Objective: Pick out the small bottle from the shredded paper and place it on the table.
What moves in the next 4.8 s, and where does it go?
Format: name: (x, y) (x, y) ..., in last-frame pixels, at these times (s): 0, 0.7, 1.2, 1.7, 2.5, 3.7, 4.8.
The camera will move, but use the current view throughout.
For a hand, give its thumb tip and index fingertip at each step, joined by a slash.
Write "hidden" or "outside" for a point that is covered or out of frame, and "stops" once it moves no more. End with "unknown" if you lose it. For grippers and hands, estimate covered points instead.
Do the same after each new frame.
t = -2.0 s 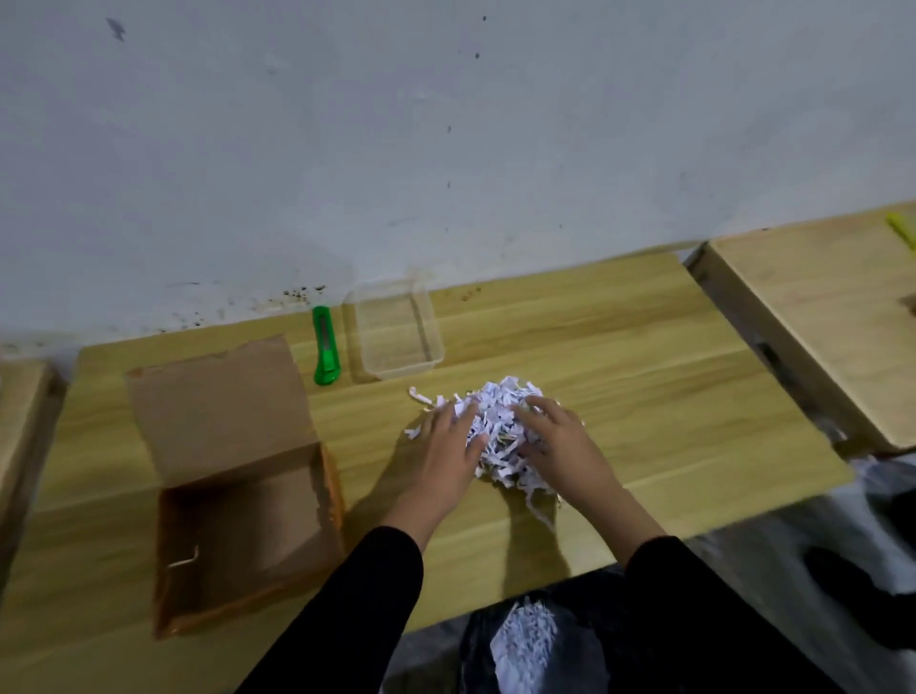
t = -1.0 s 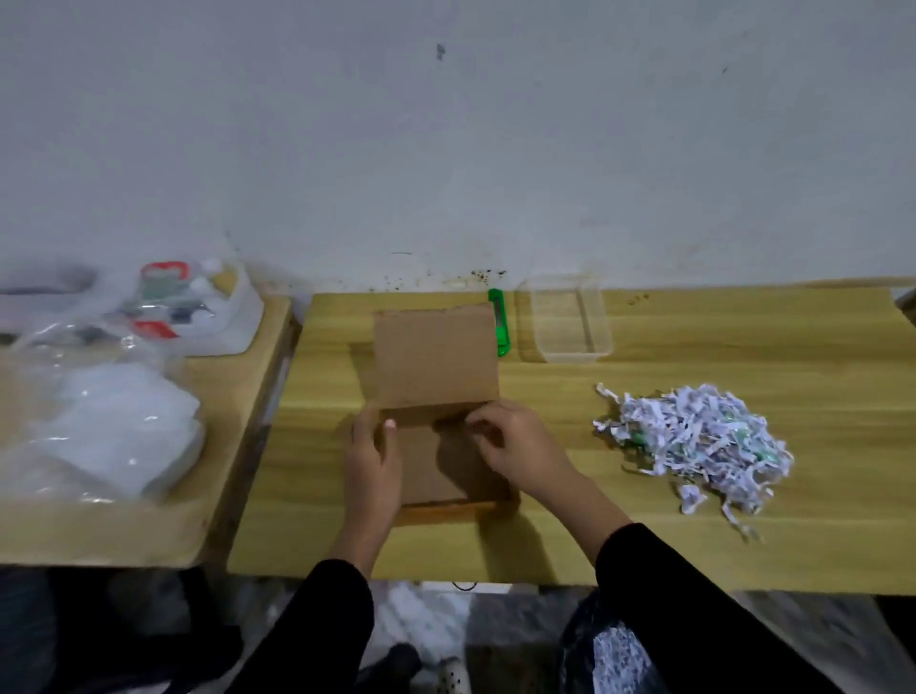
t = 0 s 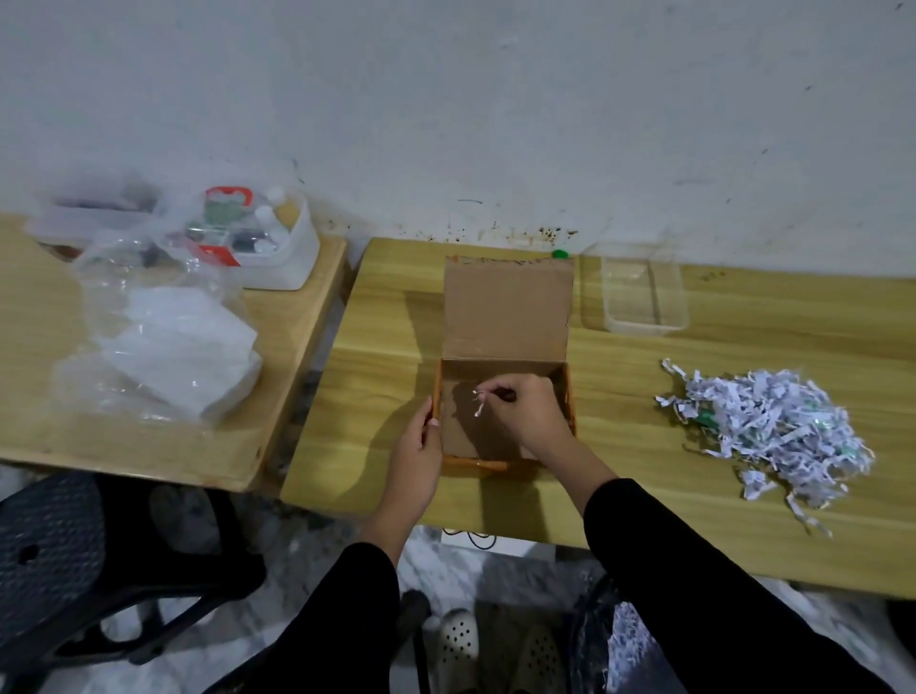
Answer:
pile of white shredded paper: (773, 429) (786, 418) (785, 400) (751, 398) (751, 411) (740, 421) (736, 415)
open brown cardboard box: (505, 369) (450, 378) stops
bundle of mint green bottles with a slim carton: hidden hidden (755, 426) (733, 416) (793, 315) (789, 341) (789, 341)
left hand: (434, 417)/(431, 394) (787, 448)/(793, 402) (746, 393)/(746, 370) (685, 378)/(685, 368) (666, 397)/(674, 368) (771, 443)/(766, 404) (821, 468)/(794, 410)
right hand: (482, 393)/(475, 390) (826, 456)/(824, 414) (801, 420)/(785, 398) (769, 406)/(762, 402) (811, 315)/(811, 308) (911, 446)/(891, 442) (811, 465)/(840, 443)

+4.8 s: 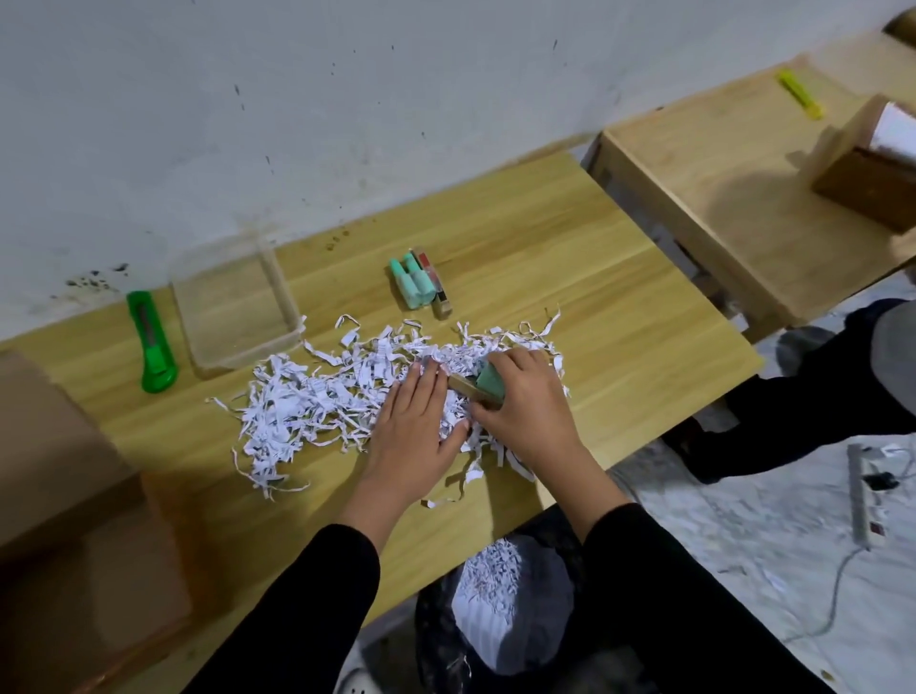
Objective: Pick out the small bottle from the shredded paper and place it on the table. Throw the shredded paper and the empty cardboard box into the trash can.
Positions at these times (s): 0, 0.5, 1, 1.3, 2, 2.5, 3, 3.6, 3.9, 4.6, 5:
pile of white shredded paper: (394, 389) (394, 389) (394, 389) (394, 389) (394, 389) (394, 389) (394, 389) (399, 399) (416, 402) (429, 411) (438, 392)
mint green bottle with a slim carton: (482, 384) (528, 273) (465, 275) (475, 268) (486, 283) stops
left hand: (467, 418)/(441, 357) (468, 417)/(442, 359) (463, 413)/(438, 376) (463, 414)/(440, 373) (467, 411)/(444, 353) (469, 414)/(444, 359) (465, 419)/(445, 362) (461, 409)/(441, 361) (358, 383)/(300, 359) (396, 517)/(319, 390) (420, 453)/(385, 316)
right hand: (475, 406)/(489, 369) (501, 284)/(540, 244) (470, 289)/(467, 250) (479, 274)/(476, 254) (484, 326)/(471, 320) (492, 346)/(486, 347) (488, 319)/(476, 316) (498, 344)/(487, 336) (520, 344)/(532, 319) (476, 539)/(506, 409) (450, 485)/(466, 347)

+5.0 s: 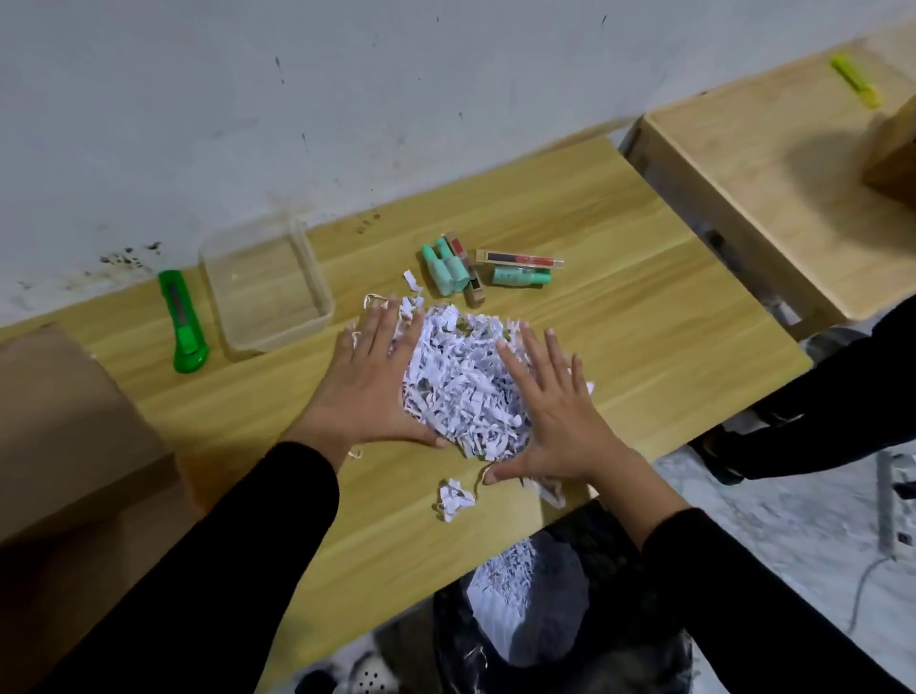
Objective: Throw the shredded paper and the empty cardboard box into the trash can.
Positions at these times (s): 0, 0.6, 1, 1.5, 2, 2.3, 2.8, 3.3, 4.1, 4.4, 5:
pile of white shredded paper: (465, 384) (458, 400) (497, 449) (610, 578) (573, 589) (553, 617) (511, 593) stops
curled white paper scrap: hidden (378, 289) (378, 289) (378, 289) (378, 289) (378, 289) (378, 289) (378, 289) (375, 364) (409, 424) (623, 624)
left hand: (451, 446)/(417, 304) (425, 413)/(443, 353) (473, 472)/(501, 427) (637, 640)/(642, 588) (617, 683)/(624, 616) (625, 666)/(628, 612) (448, 467)/(444, 435) (332, 420)/(298, 389) (333, 421)/(300, 390) (336, 432)/(302, 398) (423, 521)/(383, 464)
right hand: (481, 479)/(501, 338) (488, 406)/(458, 358) (541, 480)/(511, 443) (707, 675)/(693, 613) outside/(660, 623) outside/(667, 614) (535, 525)/(527, 473) (367, 409)/(382, 350) (384, 370)/(370, 355) (413, 422)/(405, 420) (610, 632)/(610, 602)

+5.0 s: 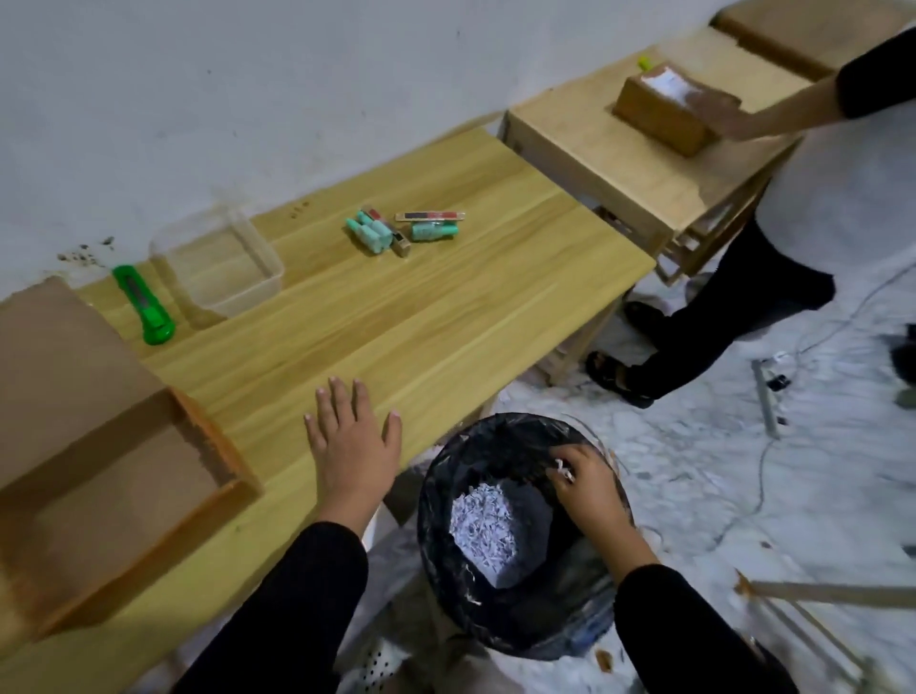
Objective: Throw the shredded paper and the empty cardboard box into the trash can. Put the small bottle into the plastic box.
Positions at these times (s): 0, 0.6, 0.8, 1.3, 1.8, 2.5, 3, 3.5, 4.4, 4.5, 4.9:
open brown cardboard box: (93, 451) (93, 451) (102, 441) (345, 349) (622, 421) (502, 534) (502, 534) hidden hidden hidden hidden
bundle of mint green bottles with a slim carton: (376, 232) (376, 232) (376, 232) (376, 232) (376, 232) (376, 232) (376, 232) (376, 232) (354, 234) stops
mint green bottle with a slim carton: (432, 225) (432, 225) (432, 225) (432, 225) (432, 225) (432, 225) (432, 225) (419, 227) (371, 212) (364, 214) (366, 221)
clear plastic box: (218, 262) (218, 262) (218, 262) (218, 262) (218, 262) (218, 262) (218, 262) (218, 262) (232, 275) (233, 277) (239, 278)
left hand: (392, 408)/(352, 377) (134, 427)/(109, 402) outside (264, 415)/(252, 383) (606, 441)/(597, 409) (571, 486)/(549, 448) (405, 254)/(389, 241) (190, 264)/(151, 253) (183, 278)/(154, 254) (184, 280)/(155, 257) (191, 280)/(160, 253)
right hand: (552, 471)/(550, 455) (272, 391)/(270, 358) (193, 452)/(199, 392) (433, 379)/(423, 339) (742, 504)/(726, 465) (611, 515)/(628, 487) (487, 280)/(506, 256) (425, 229)/(419, 207) (333, 240)/(382, 189) (329, 250)/(373, 188) (332, 245)/(377, 201)

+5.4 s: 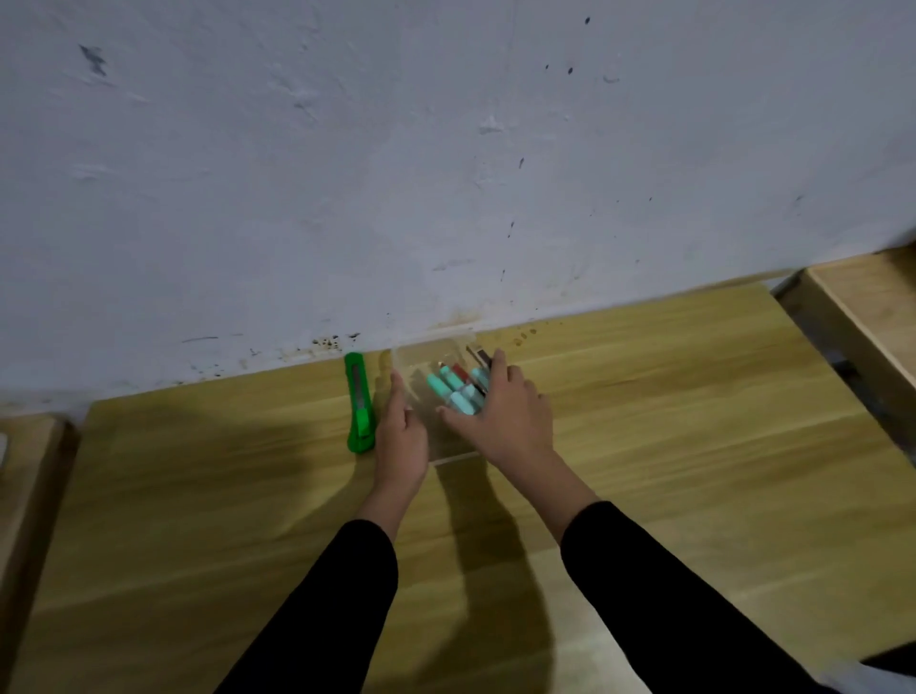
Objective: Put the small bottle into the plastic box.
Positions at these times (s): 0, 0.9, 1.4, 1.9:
bundle of mint green bottles with a slim carton: (455, 389) (425, 409) (423, 401) (417, 381)
mint green bottle with a slim carton: (482, 368) (440, 383) (440, 374) (445, 357)
left hand: (411, 410)/(394, 367) (406, 420)/(388, 377) (407, 416)/(389, 376) (394, 401)/(384, 359)
right hand: (443, 403)/(502, 344) (420, 418)/(444, 366) (435, 420)/(440, 368) (416, 397)/(448, 353)

